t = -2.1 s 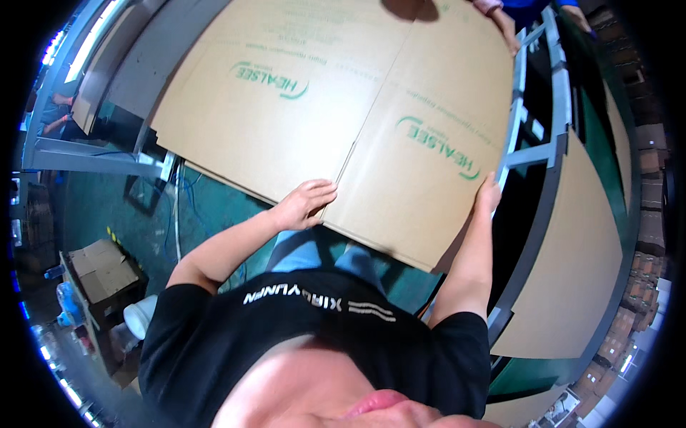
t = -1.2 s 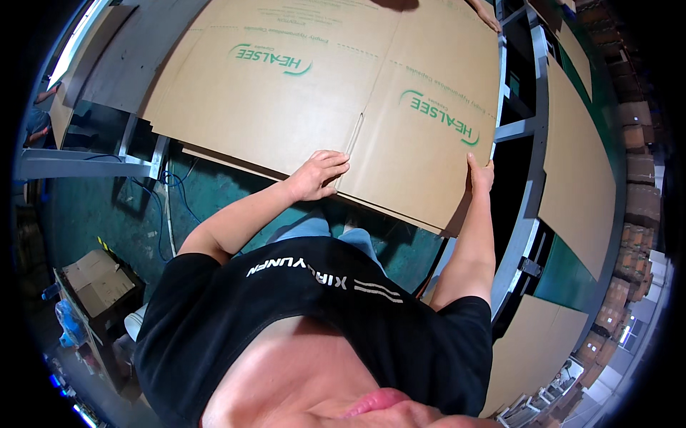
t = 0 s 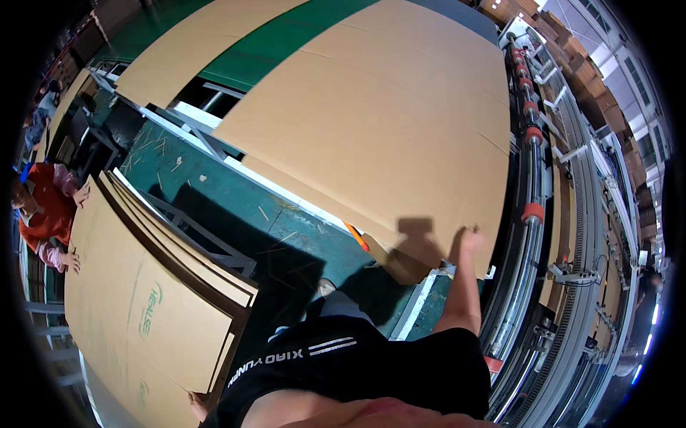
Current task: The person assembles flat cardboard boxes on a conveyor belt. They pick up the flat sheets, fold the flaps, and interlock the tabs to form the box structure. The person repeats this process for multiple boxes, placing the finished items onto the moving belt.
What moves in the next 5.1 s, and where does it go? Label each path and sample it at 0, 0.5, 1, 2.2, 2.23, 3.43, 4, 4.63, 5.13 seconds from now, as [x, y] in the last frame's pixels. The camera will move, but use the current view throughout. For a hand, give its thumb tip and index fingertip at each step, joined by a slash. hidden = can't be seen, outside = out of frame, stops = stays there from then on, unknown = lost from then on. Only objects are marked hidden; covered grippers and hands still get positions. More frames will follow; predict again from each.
HEALSEE printed cardboard box blank: [386, 128] [310, 146] hidden [125, 392] [126, 391] [133, 373] [143, 426] [148, 396] [145, 378]
left hand: [209, 396]/[191, 388] [172, 348]/[161, 339] [237, 263]/[269, 245] outside/[151, 419] outside/[153, 426] [217, 410]/[203, 401] [212, 406]/[205, 402] [213, 408]/[201, 402] [213, 409]/[195, 399]
right hand: [467, 226]/[475, 224] [380, 233]/[376, 218] unknown

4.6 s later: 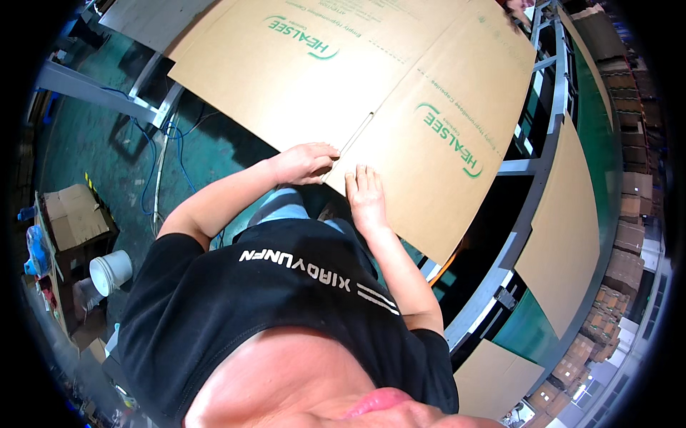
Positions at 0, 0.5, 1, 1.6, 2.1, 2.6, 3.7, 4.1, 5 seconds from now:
HEALSEE printed cardboard box blank: [370, 96] [366, 94] [350, 99] [354, 99] [384, 81] [385, 77] [388, 62] stops
HEALSEE printed cardboard box blank: [493, 383] [493, 383] [493, 383] [493, 383] [493, 383] [493, 383] [493, 383] [582, 217] [571, 236]
left hand: [320, 180]/[332, 166] [318, 180]/[340, 160] [320, 187]/[343, 169] [328, 189]/[343, 183] [323, 188]/[344, 178] [308, 185]/[332, 157] [281, 160]/[294, 135] [288, 163]/[286, 141] [532, 298]/[525, 301]
right hand: [353, 191]/[353, 172] [472, 193]/[476, 191] [495, 190]/[485, 191] [498, 192]/[489, 208] [489, 185]/[478, 198] [459, 176]/[475, 180] [534, 211]/[540, 207] [549, 214]/[551, 210] unknown

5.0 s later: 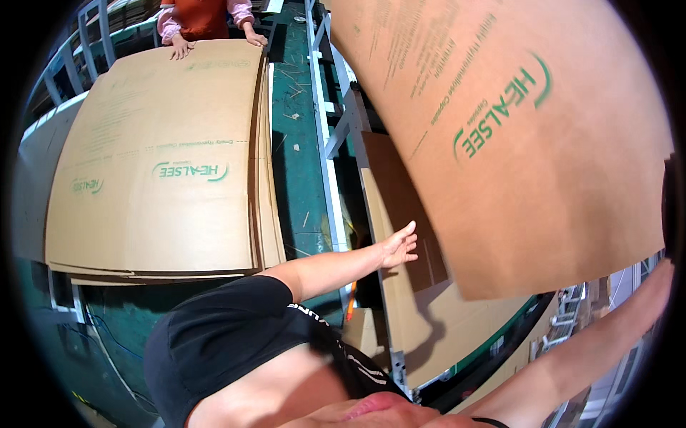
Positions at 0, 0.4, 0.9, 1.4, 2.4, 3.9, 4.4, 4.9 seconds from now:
HEALSEE printed cardboard box blank: [419, 128] [418, 143] [360, 152] [181, 167] [133, 206] [112, 210] [123, 201] [114, 182]
left hand: [412, 220]/[418, 228] [378, 209]/[375, 207] [261, 179]/[254, 172] [46, 217]/[47, 207] [126, 282]/[125, 274] [134, 289]/[131, 282] [132, 277]/[128, 269] [132, 280]/[127, 253]

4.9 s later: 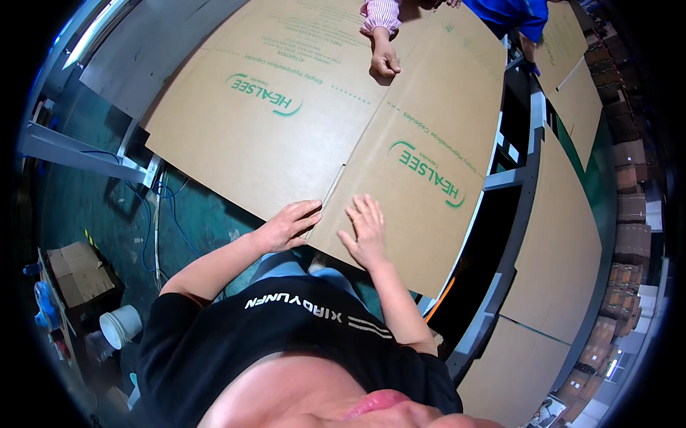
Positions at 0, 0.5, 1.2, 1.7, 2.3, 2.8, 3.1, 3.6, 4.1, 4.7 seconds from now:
HEALSEE printed cardboard box blank: [343, 128] [328, 115] [342, 129] [330, 100] [335, 99] [353, 85] stops
HEALSEE printed cardboard box blank: hidden hidden hidden [490, 387] [490, 387] [507, 382] [506, 373] [528, 400] outside [556, 306]
left hand: [308, 241]/[322, 215] [307, 239]/[324, 214] [270, 220]/[285, 200] [240, 180]/[256, 162] [232, 173]/[248, 161] [245, 187]/[238, 175] [305, 242]/[301, 234] [438, 348]/[438, 332] [540, 405]/[547, 376] [501, 287]/[500, 279]
right hand: [340, 234]/[348, 209] [413, 234]/[435, 228] [431, 243]/[443, 235] [391, 210]/[409, 206] [390, 208]/[414, 200] [450, 402]/[452, 408] [447, 404]/[441, 403] [495, 392]/[495, 387] [488, 394]/[499, 396] [526, 343]/[520, 340]

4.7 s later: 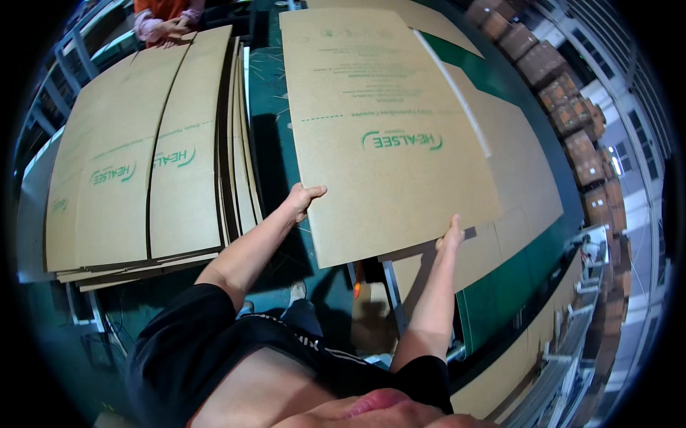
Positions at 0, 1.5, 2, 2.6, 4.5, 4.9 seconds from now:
HEALSEE printed cardboard box blank: [402, 139] [89, 188] [105, 182] [69, 217] [103, 181] [91, 180]
left hand: [326, 188]/[328, 182] [130, 279]/[128, 266] [126, 277]/[124, 268] [127, 273]/[125, 264] [129, 280]/[132, 267] [127, 279]/[127, 258]
right hand: [458, 214]/[453, 218] [239, 267]/[236, 266] [363, 185]/[377, 181] [144, 256]/[126, 247] [241, 143]/[256, 160] [235, 147]/[245, 160]

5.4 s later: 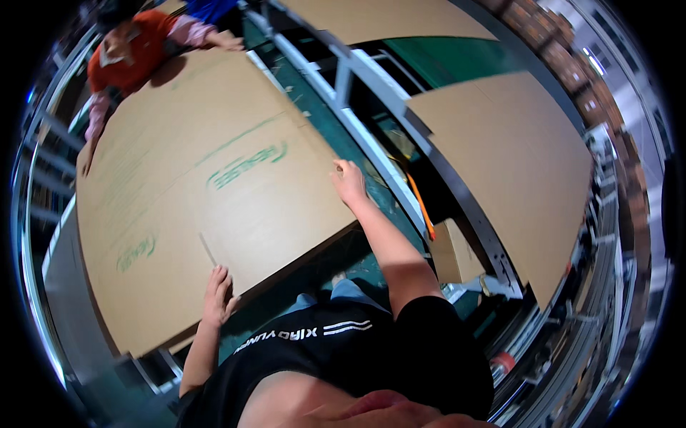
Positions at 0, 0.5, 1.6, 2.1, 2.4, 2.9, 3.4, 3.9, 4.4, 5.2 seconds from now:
HEALSEE printed cardboard box blank: [204, 193] [287, 153] [287, 153] [287, 153] [287, 153] [287, 153] [287, 153] [287, 153] [287, 153] hidden
HEALSEE printed cardboard box blank: hidden [579, 198] [579, 198] [579, 198] [567, 205] [535, 187] [509, 153] [470, 99] [436, 96] [222, 185]
left hand: [239, 298]/[230, 277] [216, 294]/[210, 277] [212, 293]/[206, 280] [389, 216]/[392, 208] [395, 236]/[399, 231] [381, 248]/[381, 241] [392, 256]/[395, 249] [415, 176]/[420, 179] [388, 146]/[381, 143] [108, 343]/[103, 334]
right hand: [338, 172]/[339, 164] [514, 277]/[516, 283] [497, 280]/[503, 280] [543, 307]/[545, 309] [545, 334]/[547, 341] [544, 327]/[542, 332] [504, 234]/[502, 226] [611, 107]/[597, 72] [478, 160]/[476, 162] [251, 313]/[243, 306]

